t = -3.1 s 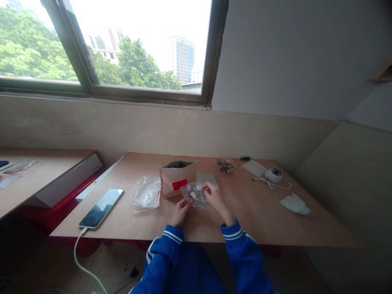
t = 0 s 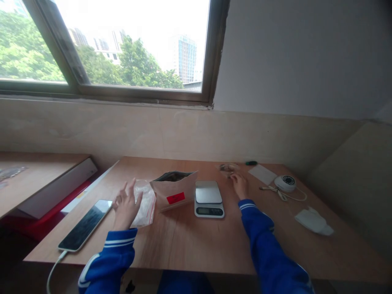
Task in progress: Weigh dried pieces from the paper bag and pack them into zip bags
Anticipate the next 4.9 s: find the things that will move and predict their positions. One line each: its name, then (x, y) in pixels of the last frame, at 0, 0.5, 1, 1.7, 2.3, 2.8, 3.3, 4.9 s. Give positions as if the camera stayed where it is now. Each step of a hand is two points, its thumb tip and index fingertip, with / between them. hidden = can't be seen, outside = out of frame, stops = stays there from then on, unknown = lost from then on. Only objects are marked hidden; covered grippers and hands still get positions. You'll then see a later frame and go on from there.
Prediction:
clear zip bag: (231, 175) (238, 231) (224, 268) (193, 253) (223, 246) (196, 231) (185, 226) (185, 219)
left hand: (140, 192)/(133, 184) (150, 206)/(153, 201) (211, 257)/(209, 262) (197, 236)/(193, 247) (194, 242)/(200, 244) (203, 233)/(199, 212) (193, 227)/(190, 216) (193, 226)/(190, 213)
right hand: (233, 176)/(231, 177) (250, 206)/(242, 208) (224, 217)/(218, 217) (195, 246)/(196, 248) (238, 221)/(237, 224) (213, 220)/(210, 214) (196, 223)/(189, 215) (199, 188)/(198, 176)

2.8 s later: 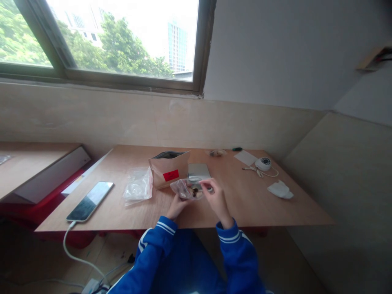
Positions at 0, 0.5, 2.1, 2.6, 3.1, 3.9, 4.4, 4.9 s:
clear zip bag: (188, 190) (181, 192) (181, 188) (182, 188) (180, 189) (179, 188) (183, 187) (183, 187)
pale dried slices: hidden hidden (184, 157) (165, 152) (168, 156) hidden hidden hidden
dark brown dried pieces: hidden hidden hidden hidden hidden (187, 183) (176, 147) hidden
left hand: (194, 199)/(191, 186) (186, 196)/(184, 189) (186, 195)/(184, 187) (186, 197)/(183, 189) (185, 196)/(182, 188) (180, 194)/(181, 193) stops
right hand: (202, 186)/(200, 183) (188, 193)/(183, 187) (190, 160)/(189, 152) (167, 157)/(161, 153) (182, 158)/(174, 160) (181, 190)/(177, 184) (179, 155)/(178, 146) (168, 158)/(164, 163)

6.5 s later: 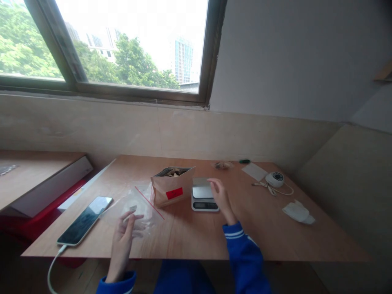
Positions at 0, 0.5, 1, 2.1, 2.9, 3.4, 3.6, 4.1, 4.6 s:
clear zip bag: (135, 212) (138, 203) stops
clear zip bag: (224, 165) (222, 164) (230, 189) (193, 236) (202, 224) (188, 210) (182, 208) (184, 205) (183, 203)
dark dried piece: hidden hidden hidden hidden (199, 220) (195, 208) (192, 207) (197, 201) (175, 171)
dark-edged pale dried slice: hidden hidden hidden hidden (203, 232) (199, 224) (198, 221) (195, 214) (194, 214)
left hand: (138, 216)/(135, 212) (127, 189)/(115, 183) (143, 198)/(144, 192) (193, 222)/(189, 230) (198, 236)/(195, 218) (190, 217)/(189, 210) (188, 217)/(188, 214) (188, 217)/(189, 213) (189, 217)/(190, 210)
right hand: (211, 183)/(207, 181) (217, 167)/(215, 167) (246, 178)/(240, 179) (192, 227)/(191, 234) (213, 206)/(208, 207) (191, 210)/(187, 202) (187, 212)/(183, 206) (198, 203)/(195, 199) (172, 171)/(168, 162)

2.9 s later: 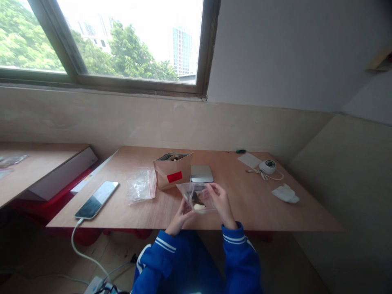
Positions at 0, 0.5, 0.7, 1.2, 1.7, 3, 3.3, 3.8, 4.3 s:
clear zip bag: (197, 198) (186, 189) (181, 188) (183, 186) (182, 184) (182, 186) (183, 186) (182, 186) (182, 190)
dark dried piece: (196, 198) (193, 188) (190, 188) (195, 183) (174, 154) hidden hidden hidden hidden
dark-edged pale dried slice: (199, 207) (196, 202) (195, 199) (192, 195) (192, 194) (192, 166) (173, 152) hidden hidden
left hand: (195, 210)/(193, 197) (188, 196)/(188, 192) (186, 197)/(186, 195) (187, 196)/(188, 194) (188, 196)/(188, 191) (185, 195)/(185, 191) (185, 195)/(185, 190) (185, 195)/(185, 189) (184, 197)/(185, 197)
right hand: (208, 184)/(204, 186) (189, 190)/(185, 184) (186, 193)/(182, 188) (195, 184)/(193, 181) (172, 155)/(168, 147) (196, 165)/(194, 160) (175, 152)/(171, 148) (189, 159)/(180, 156) (185, 192)/(182, 189)

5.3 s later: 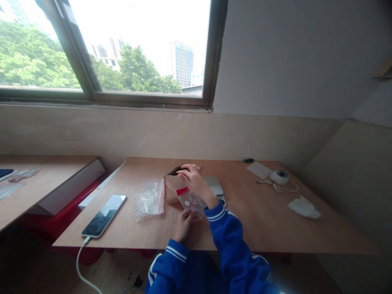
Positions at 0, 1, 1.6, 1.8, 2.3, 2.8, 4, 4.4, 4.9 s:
clear zip bag: (192, 203) (201, 210) (174, 209) (154, 199) stops
left hand: (196, 210)/(198, 211) (189, 208)/(191, 204) (164, 205)/(166, 209) (149, 191)/(150, 196) (154, 186)/(151, 178) (160, 193)/(157, 186) (160, 194)/(157, 186) (158, 194)/(156, 189) (157, 194)/(156, 190)
right hand: (179, 174)/(176, 173) (208, 203)/(207, 202) (209, 211)/(206, 211) (235, 213)/(232, 213) (256, 216)/(253, 213) (254, 213)/(253, 206) (255, 213)/(253, 207) (255, 214)/(253, 207) (254, 213)/(248, 208)

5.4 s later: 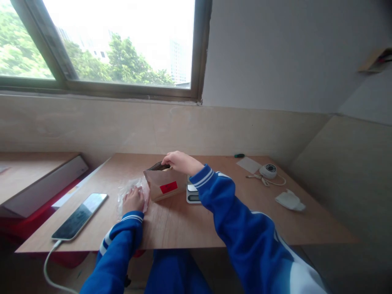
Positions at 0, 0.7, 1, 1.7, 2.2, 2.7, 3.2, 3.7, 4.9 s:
tan dried slice: hidden (166, 172) (164, 159) (196, 177) (196, 177) (200, 178) (225, 188) stops
right hand: (168, 163)/(161, 167) (166, 177)/(167, 177) (169, 158)/(167, 158) (198, 180)/(196, 180) (200, 180)/(195, 176) (203, 181)/(200, 182) (227, 193)/(224, 193) (211, 201)/(203, 197) (226, 191)/(225, 183)

